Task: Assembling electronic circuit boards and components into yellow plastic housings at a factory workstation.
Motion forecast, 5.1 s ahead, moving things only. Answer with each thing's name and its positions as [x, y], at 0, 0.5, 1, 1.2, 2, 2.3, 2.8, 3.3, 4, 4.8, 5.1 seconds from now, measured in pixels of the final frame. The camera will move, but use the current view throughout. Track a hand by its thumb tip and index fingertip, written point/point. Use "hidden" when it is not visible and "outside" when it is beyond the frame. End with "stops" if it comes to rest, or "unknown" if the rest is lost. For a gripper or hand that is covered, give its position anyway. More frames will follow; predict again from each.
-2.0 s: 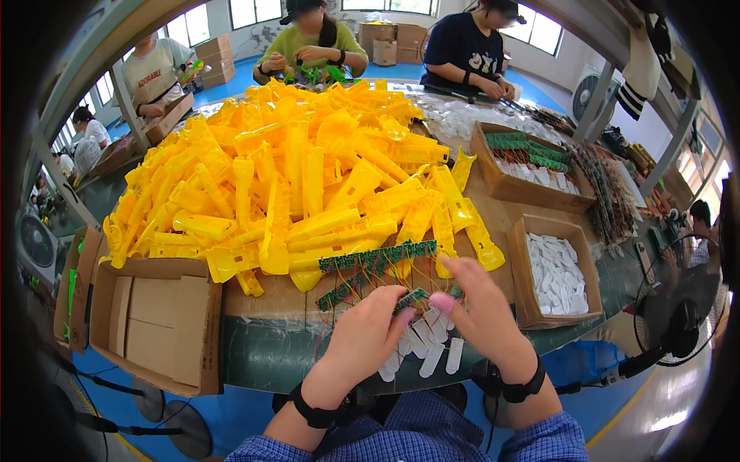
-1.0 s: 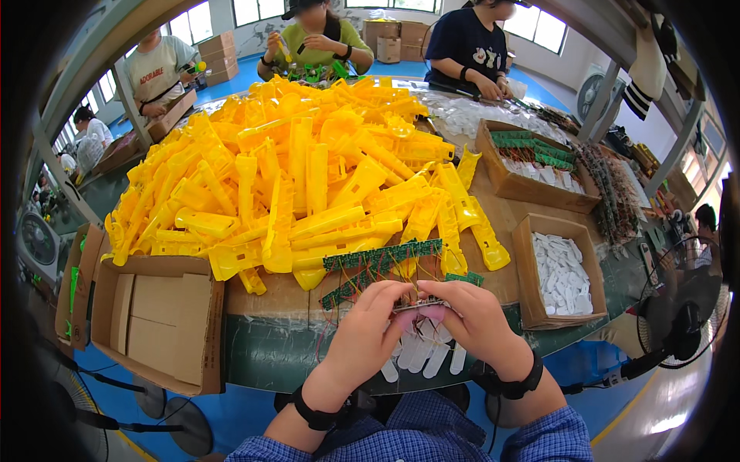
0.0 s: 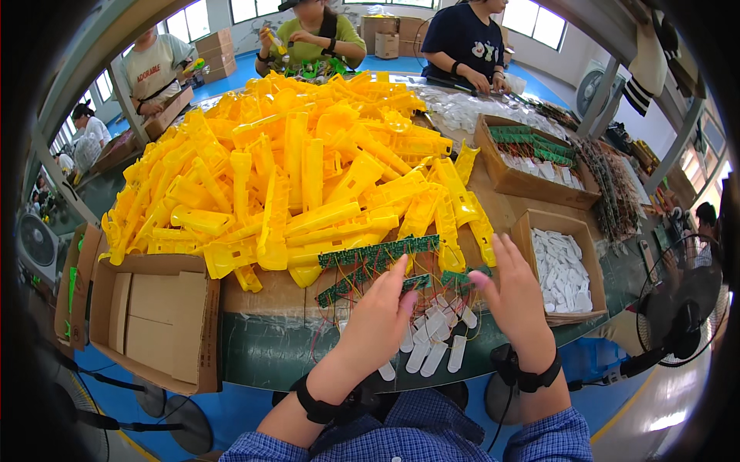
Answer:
long green circuit board strip with wires: [379, 249] [387, 248] [403, 273] [391, 263] [400, 279] [400, 282] [398, 281] [404, 283] [402, 281] [432, 253] [423, 258]
left hand: [412, 296]/[403, 258] [385, 268]/[377, 233] [379, 291]/[383, 267] [393, 282]/[403, 246] [397, 292]/[397, 268] [392, 295]/[391, 275] [360, 299]/[360, 279] [358, 299]/[356, 278] [345, 306]/[329, 291] [416, 267]/[395, 277] [412, 271]/[394, 267]
right hand: [482, 268]/[504, 236] [497, 248]/[501, 235] [436, 279]/[439, 243] [436, 270]/[435, 251] [446, 281]/[449, 268] [443, 285]/[446, 271] [444, 285]/[450, 272] [462, 283]/[465, 271] [469, 279]/[473, 267] [453, 244]/[456, 235] [475, 234]/[484, 219]

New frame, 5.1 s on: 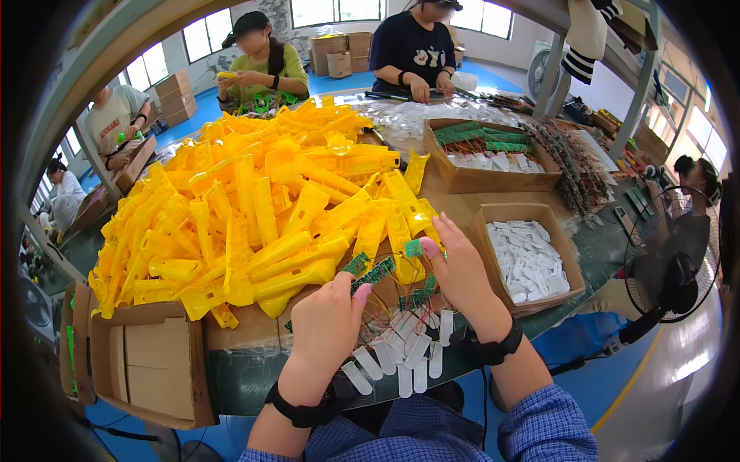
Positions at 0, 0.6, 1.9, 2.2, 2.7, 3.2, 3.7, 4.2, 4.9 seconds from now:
long green circuit board strip with wires: [375, 274] [376, 280] [366, 286] [370, 289] [370, 295] [408, 300] hidden hidden hidden
long green circuit board strip with wires: [346, 273] [346, 273] [346, 273] [346, 273] [346, 273] [346, 273] [333, 287] [338, 280] [352, 274]
left hand: [367, 288]/[350, 287] [379, 294]/[358, 286] [361, 304]/[349, 281] [359, 304]/[354, 282] [369, 306]/[357, 301] [368, 310]/[351, 291] [327, 309]/[316, 300] [335, 297]/[330, 274] [352, 279]/[351, 262]
right hand: [426, 241]/[435, 224] [385, 269]/[400, 256] [392, 268]/[398, 239] [388, 294]/[380, 265] [380, 294]/[383, 279] [411, 260]/[417, 248] [388, 293]/[383, 260] [382, 263]/[379, 251] [388, 261]/[386, 256]

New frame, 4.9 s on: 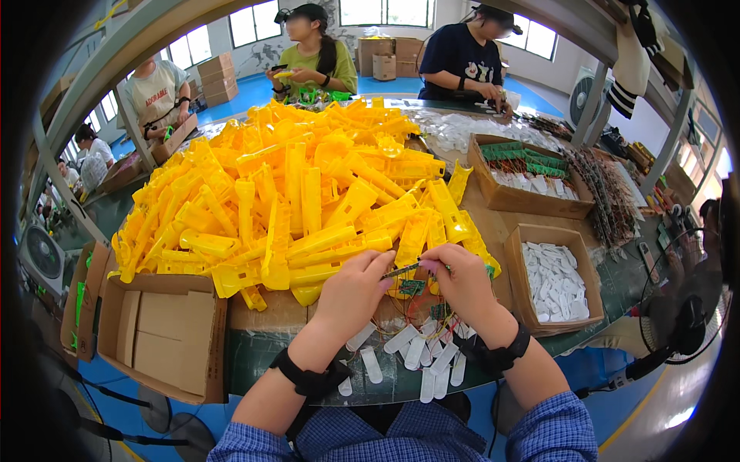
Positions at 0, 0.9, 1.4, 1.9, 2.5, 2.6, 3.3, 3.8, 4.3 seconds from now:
long green circuit board strip with wires: [399, 271] [398, 268] [396, 270] [394, 268] [389, 268] [391, 268] [398, 263] [394, 262] [387, 261]
left hand: [391, 278]/[393, 261] [379, 282]/[373, 266] [375, 283]/[366, 266] [359, 287]/[349, 275] [354, 288]/[336, 268] [374, 282]/[360, 256] [388, 279]/[373, 288] [382, 280]/[367, 283] [385, 282]/[366, 286]
right hand: [428, 265]/[427, 260] [437, 259]/[434, 248] [438, 259]/[436, 248] [443, 258]/[440, 249] [449, 254]/[448, 246] [447, 255]/[445, 247] [418, 247]/[427, 243] [405, 263]/[408, 254] [397, 259]/[417, 264]

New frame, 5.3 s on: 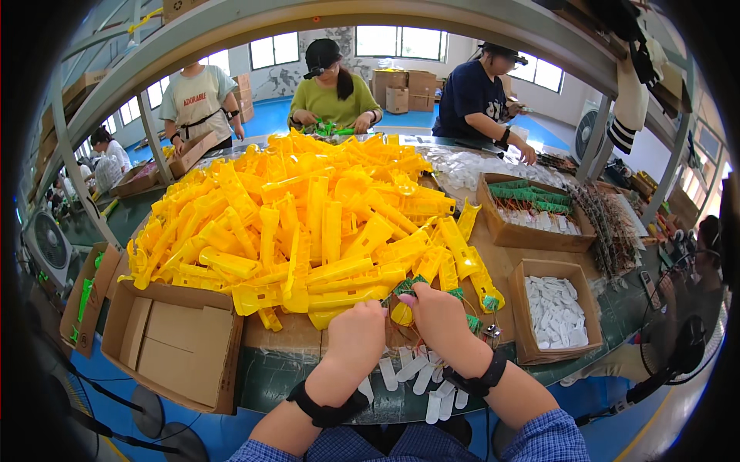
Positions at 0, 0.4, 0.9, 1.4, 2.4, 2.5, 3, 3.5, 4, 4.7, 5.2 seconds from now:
long green circuit board strip with wires: [391, 301] [394, 315] [385, 309] [353, 318] stops
yellow plastic housing: hidden hidden hidden hidden hidden hidden hidden hidden hidden [318, 220] [327, 285]
left hand: [386, 315]/[372, 319] [389, 329]/[387, 313] [380, 319]/[369, 320] [348, 351]/[334, 324] unknown
right hand: [400, 302]/[416, 292] [394, 322]/[392, 295] [388, 314]/[400, 312] [450, 341]/[459, 306] [465, 387]/[473, 357] [463, 389]/[471, 358] [458, 382]/[469, 353] [473, 377]/[479, 358] [521, 364]/[524, 351] [489, 369]/[490, 358] [342, 350]/[350, 313]

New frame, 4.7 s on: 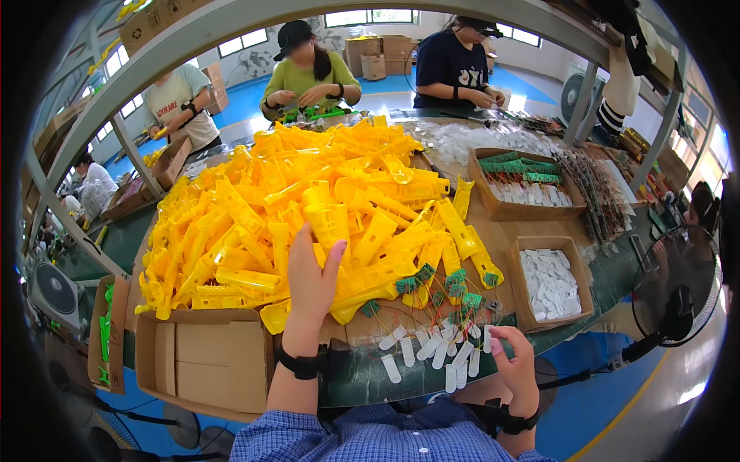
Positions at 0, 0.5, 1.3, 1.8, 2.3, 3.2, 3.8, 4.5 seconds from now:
yellow plastic housing: [327, 229] [345, 287] [370, 320] [374, 326] [385, 327] [399, 331] [405, 333] [404, 336]
small white oval plastic piece: hidden hidden hidden hidden [500, 298] [415, 355] stops
left hand: [339, 245]/[316, 229] [343, 298]/[354, 288] [361, 321]/[383, 323] [355, 324]/[393, 334] [364, 326]/[396, 331] [398, 339]/[407, 324] [401, 350]/[400, 319] [398, 353]/[392, 319]
right hand: [494, 342]/[495, 331] [369, 344]/[370, 309] [536, 292]/[550, 283] [538, 293]/[547, 282] [499, 304]/[508, 280] [415, 351]/[416, 338] [415, 349]/[415, 341] [420, 345]/[419, 341]

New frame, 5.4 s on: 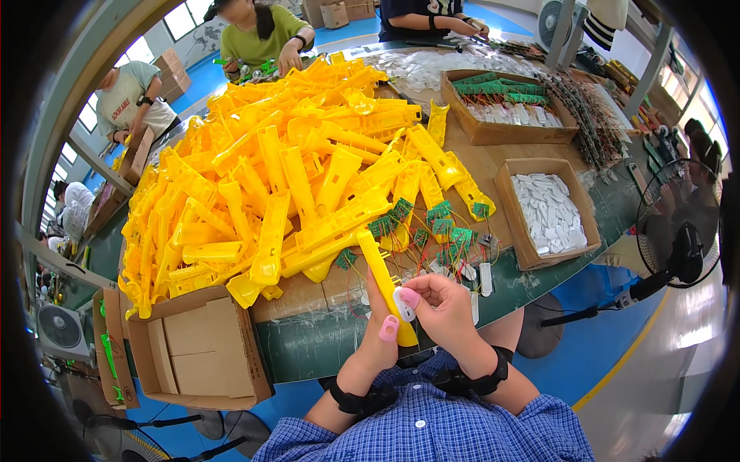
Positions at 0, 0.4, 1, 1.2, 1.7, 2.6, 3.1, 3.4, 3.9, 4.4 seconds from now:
yellow plastic housing: [385, 286] [386, 287] [357, 283] [329, 283] [301, 274] [302, 259] [308, 272] [312, 299] [312, 270] [317, 274]
small white oval plastic piece: [404, 304] [403, 302] [375, 303] [345, 305] [322, 298] [339, 301] [352, 310] [362, 325] [347, 309] [337, 305]
small green circuit board with wires: [443, 226] [443, 226] [443, 226] [447, 230] [439, 197] [391, 269] [397, 277] [394, 282] [400, 279] [395, 285]
left hand: [392, 315]/[373, 270] [385, 315]/[373, 266] [398, 312]/[335, 270] [372, 309]/[343, 283] [356, 290]/[320, 271] [380, 282]/[310, 243] [388, 286]/[323, 252] [392, 293]/[324, 264] [388, 289]/[321, 249] [378, 291]/[340, 246]
right hand: [404, 295]/[404, 289] [401, 291]/[403, 286] [408, 272]/[413, 257] [443, 233]/[450, 216] [445, 208]/[439, 189] [424, 274]/[405, 250] [409, 285]/[410, 261] [412, 284]/[410, 265] [414, 280]/[411, 263] [405, 285]/[403, 272]

